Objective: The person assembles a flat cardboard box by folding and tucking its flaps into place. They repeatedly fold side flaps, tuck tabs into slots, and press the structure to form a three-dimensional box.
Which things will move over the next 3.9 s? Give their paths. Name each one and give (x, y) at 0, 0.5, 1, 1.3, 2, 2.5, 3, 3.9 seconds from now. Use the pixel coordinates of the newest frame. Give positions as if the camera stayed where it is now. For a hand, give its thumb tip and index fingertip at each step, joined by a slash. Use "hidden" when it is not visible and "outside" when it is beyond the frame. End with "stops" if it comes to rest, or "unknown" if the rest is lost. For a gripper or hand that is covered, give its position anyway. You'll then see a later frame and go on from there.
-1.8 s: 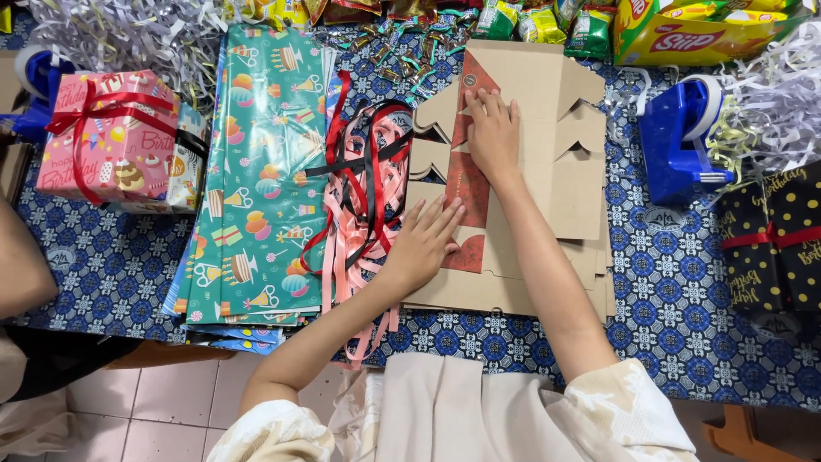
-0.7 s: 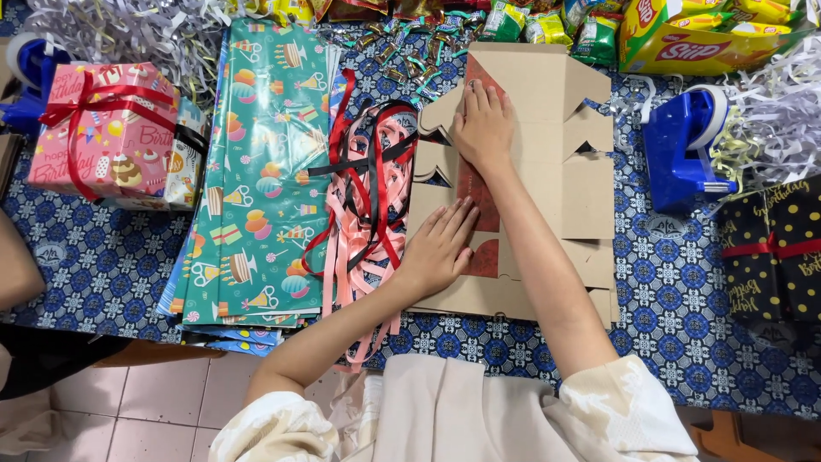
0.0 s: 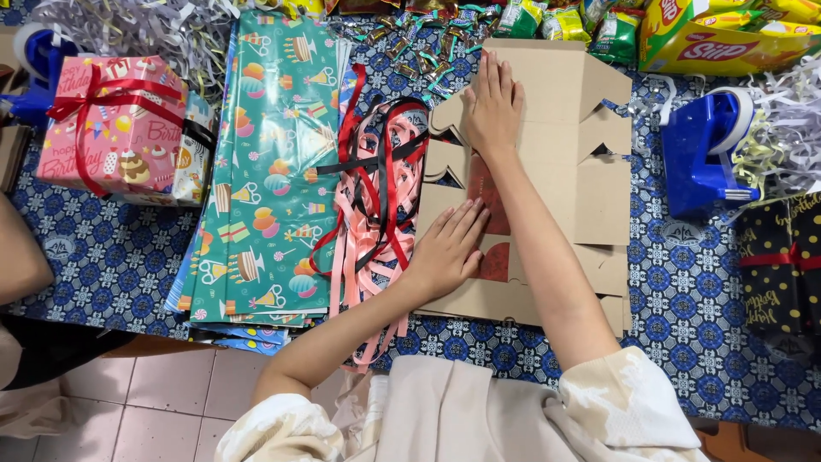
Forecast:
left hand: (480, 250)/(487, 210) (480, 251)/(486, 210) (482, 250)/(481, 207) (480, 254)/(481, 208) (480, 253)/(480, 207) (481, 253)/(481, 207) (481, 253)/(480, 205) (461, 229)/(475, 209)
right hand: (470, 90)/(484, 56) (466, 88)/(482, 52) (468, 87)/(477, 62) (475, 97)/(480, 92) (468, 124)/(473, 102) (462, 140)/(476, 106) (475, 172)/(492, 139) (482, 198)/(480, 162)

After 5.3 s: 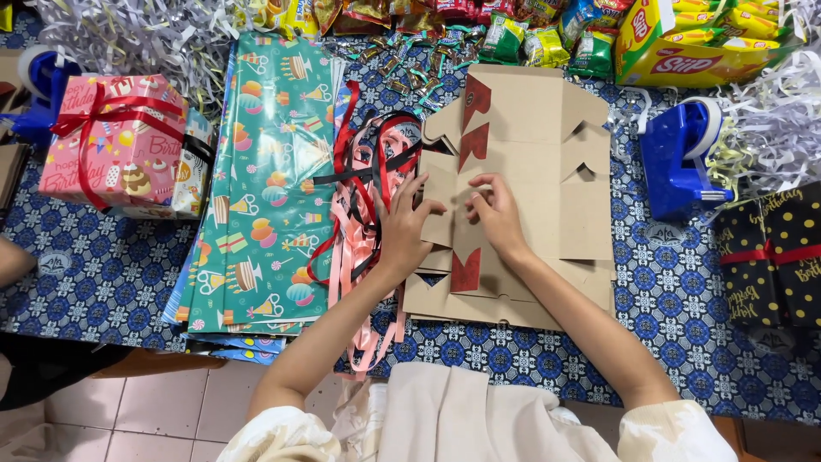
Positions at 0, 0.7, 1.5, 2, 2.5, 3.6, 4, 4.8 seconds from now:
brown cardboard box with red outside: (516, 181) (519, 187) (528, 193) (504, 189) (467, 174) (454, 136) (462, 139) (462, 136)
left hand: (429, 230)/(442, 214) (435, 224)/(461, 219) (451, 263)/(477, 268) (458, 262)/(476, 264) (469, 260)/(479, 259) (489, 197)/(486, 183) (499, 183)/(496, 182) (494, 180)/(493, 185)
right hand: (476, 195)/(473, 182) (473, 185)/(454, 162) (481, 178)/(438, 166) (503, 236)/(493, 213) (549, 199)/(554, 187) (556, 207)/(570, 186) (576, 199)/(581, 189) (566, 201)/(561, 202)

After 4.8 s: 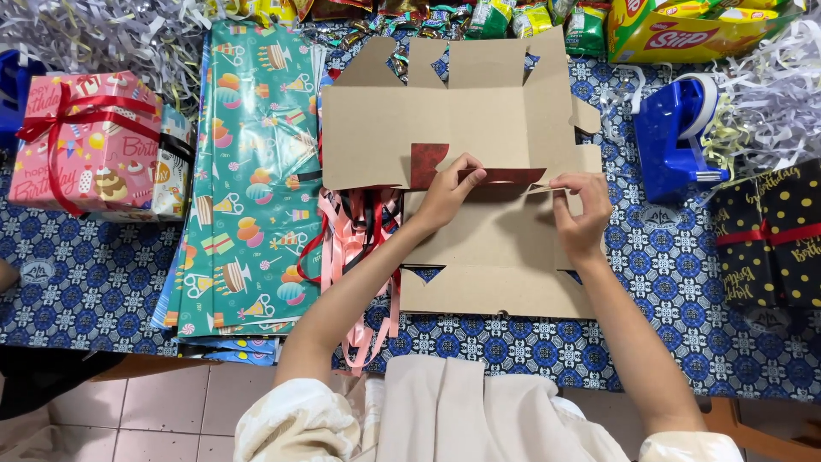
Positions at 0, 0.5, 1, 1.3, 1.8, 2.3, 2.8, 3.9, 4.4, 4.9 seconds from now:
left hand: (483, 168)/(483, 173) (486, 168)/(483, 174) (487, 171)/(484, 176) (487, 171)/(482, 177) (488, 170)/(486, 175) (490, 168)/(487, 171) (488, 169)/(486, 172) (499, 188)/(490, 160) (470, 188)/(487, 177) (443, 168)/(457, 147)
right hand: (559, 188)/(553, 189) (542, 185)/(542, 185) (535, 175)/(534, 173) (530, 179)/(530, 177) (527, 177)/(521, 171) (528, 179)/(520, 160) (537, 176)/(530, 170) (523, 179)/(525, 153) (520, 186)/(531, 155) (515, 185)/(531, 149)

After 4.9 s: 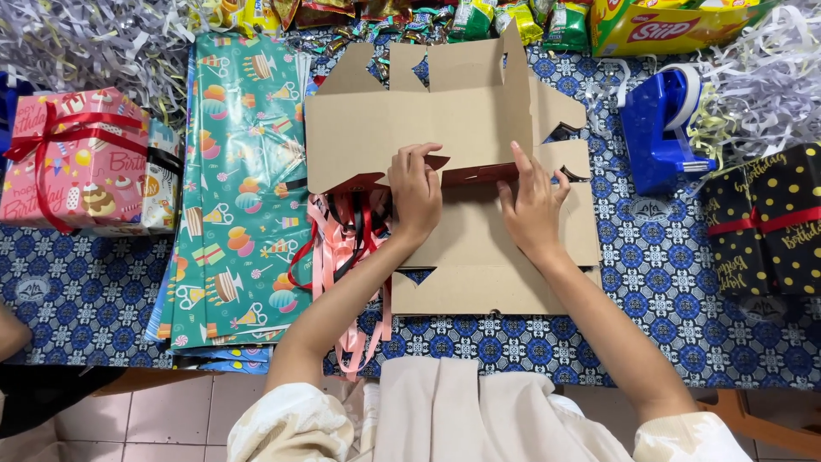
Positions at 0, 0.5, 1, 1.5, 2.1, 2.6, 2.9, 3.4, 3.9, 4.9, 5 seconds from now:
brown cardboard box with red outside: (432, 123) (434, 125) (433, 126) (440, 116) (441, 119) (442, 113) (445, 104) (452, 103) (457, 98) (504, 102) (503, 99)
left hand: (427, 170)/(439, 149) (414, 190)/(415, 185) (413, 203)/(418, 202) (459, 175)/(463, 176) (454, 179)/(446, 178) (460, 171)/(460, 170) (470, 168)/(467, 166) (479, 168)/(483, 136) (485, 169)/(500, 158) (446, 151)/(436, 143) (438, 147)/(434, 139)
right hand: (500, 183)/(513, 147) (499, 187)/(514, 146) (499, 188)/(517, 144) (500, 188)/(519, 144) (503, 193)/(518, 144) (501, 194)/(517, 145) (499, 193)/(517, 145) (499, 193)/(520, 145) (521, 172)/(560, 135) (611, 179)/(639, 161) (614, 182)/(635, 161)

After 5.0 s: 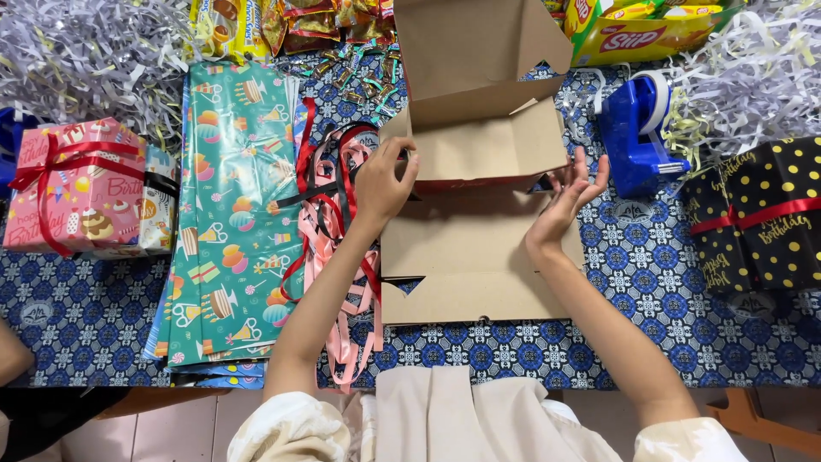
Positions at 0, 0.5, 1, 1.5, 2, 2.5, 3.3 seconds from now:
brown cardboard box with red outside: (477, 110) (482, 136) (503, 132) (499, 129) (497, 125) stops
left hand: (419, 158)/(415, 151) (387, 131)/(413, 113) (436, 138)/(446, 133) (428, 157)/(428, 142) (419, 165)/(421, 132) (452, 201)/(457, 183) (449, 200)/(453, 186)
right hand: (588, 184)/(608, 163) (517, 237)/(516, 204) (506, 199)/(482, 202) (480, 216)/(473, 218) (488, 198)/(481, 197) (466, 182)/(472, 171) (463, 186)/(466, 185)

